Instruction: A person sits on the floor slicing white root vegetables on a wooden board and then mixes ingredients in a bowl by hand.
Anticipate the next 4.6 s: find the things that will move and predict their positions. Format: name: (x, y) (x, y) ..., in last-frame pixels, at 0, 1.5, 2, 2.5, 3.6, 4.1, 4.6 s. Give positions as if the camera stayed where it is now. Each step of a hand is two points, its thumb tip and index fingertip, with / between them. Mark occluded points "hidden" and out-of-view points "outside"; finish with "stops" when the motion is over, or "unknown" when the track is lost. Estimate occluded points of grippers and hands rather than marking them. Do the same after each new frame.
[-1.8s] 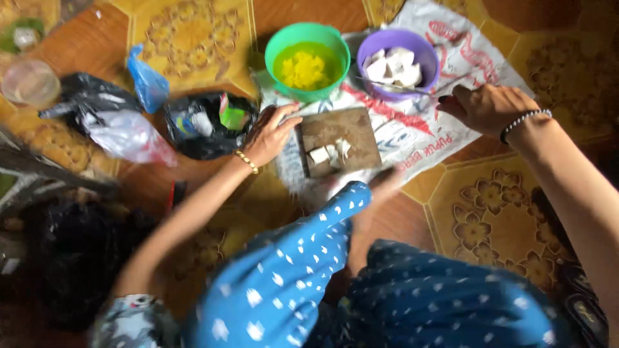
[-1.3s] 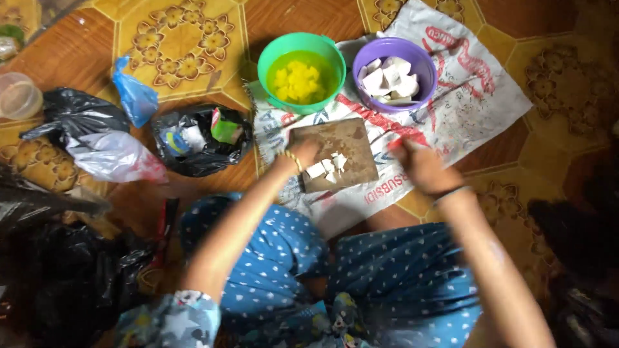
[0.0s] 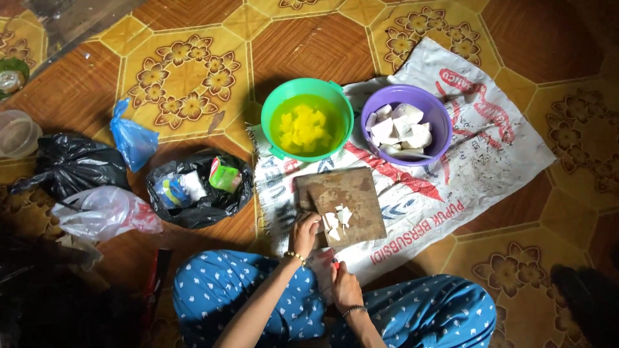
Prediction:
white root vegetable chunk: (318, 225) (300, 205) (302, 200) (299, 205) (302, 212) stops
right hand: (332, 267)/(338, 271) (330, 265)/(336, 275) (332, 267)/(337, 276) (329, 263)/(337, 271) (331, 254)/(336, 264) (328, 257)/(334, 267) (329, 260)/(335, 270)

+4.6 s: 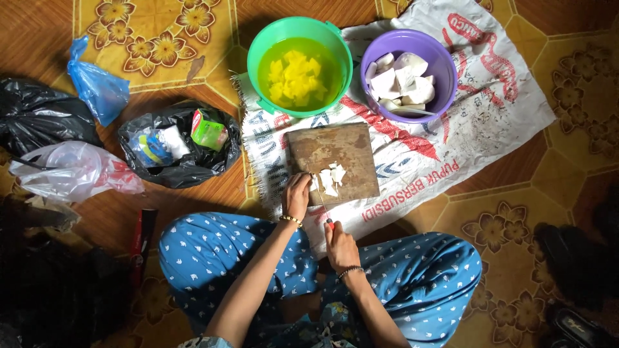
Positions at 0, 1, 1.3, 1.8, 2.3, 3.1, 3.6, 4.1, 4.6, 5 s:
kitchen knife with red and black handle: (324, 206) (324, 204) (321, 197) (326, 208) (319, 196) (323, 206) (329, 218) (330, 209) (330, 198) (331, 194)
left hand: (309, 181)/(313, 177) (308, 181)/(314, 177) (311, 180)/(314, 178) (308, 181)/(313, 178) (309, 182)/(312, 179) (306, 182)/(311, 178) (310, 198)/(313, 187) (329, 188)/(332, 184) (320, 176)/(320, 174) (314, 174)/(318, 171)
right hand: (326, 224)/(331, 233) (326, 224)/(332, 233) (325, 216)/(329, 225) (327, 227)/(332, 235) (322, 212)/(328, 222) (325, 226)/(331, 235) (338, 234)/(341, 239) unknown

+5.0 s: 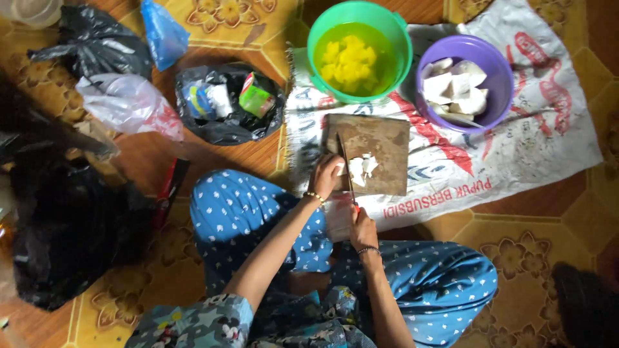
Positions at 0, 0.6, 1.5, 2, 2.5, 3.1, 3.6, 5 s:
kitchen knife with red and black handle: (351, 189) (348, 191) (349, 197) (348, 184) (364, 194) (354, 188) (352, 183) (349, 184)
right hand: (354, 204)/(355, 217) (347, 210)/(350, 222) (347, 215)/(352, 223) (345, 201)/(348, 212) (364, 213)/(371, 215) (357, 219)/(357, 195) (354, 214)/(354, 191) (354, 215)/(355, 191)

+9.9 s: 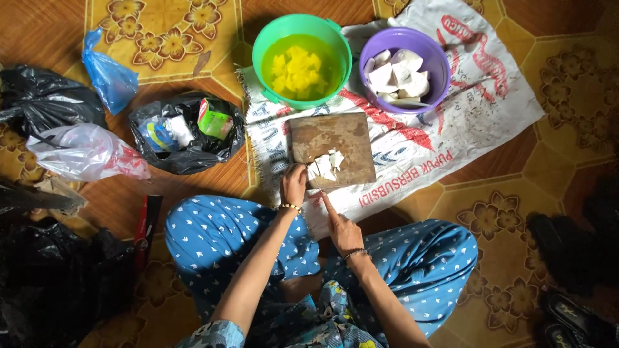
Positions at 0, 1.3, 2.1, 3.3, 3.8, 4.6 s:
kitchen knife with red and black handle: (318, 187) (324, 182) (328, 180) (413, 176) (411, 174) (402, 173)
bunch of white root slices: (327, 164) (327, 164) (327, 164) (337, 160) (330, 137) (301, 48)
left hand: (306, 171)/(307, 168) (306, 172)/(307, 169) (306, 171)/(307, 168) (334, 172)/(336, 157) (336, 143)/(331, 131) (291, 57)/(301, 42)
right hand: (330, 217)/(324, 195) (331, 212)/(328, 189) (334, 208)/(332, 184) (413, 194)/(422, 171) (410, 191)/(420, 167) (401, 193)/(411, 168)

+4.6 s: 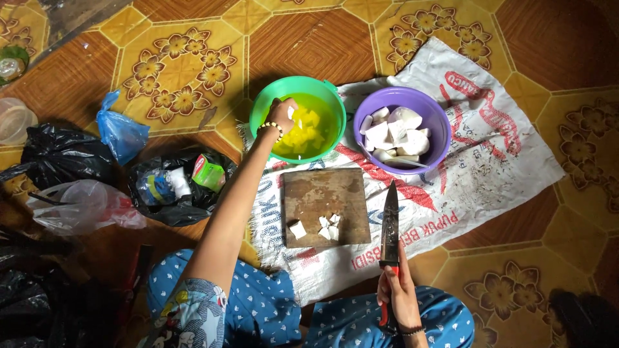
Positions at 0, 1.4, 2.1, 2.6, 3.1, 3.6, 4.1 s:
small handful of white root slices: (330, 227) (330, 229) (324, 217) (297, 119) hidden hidden hidden
small white root slivers: hidden hidden (320, 230) (320, 230) (320, 230) (320, 232) (316, 144)
left hand: (285, 122)/(295, 109) (336, 235)/(337, 228) (330, 215)/(329, 218) (297, 113)/(301, 106) (333, 225)/(333, 221) (320, 234)/(319, 233) (317, 149)/(317, 151)

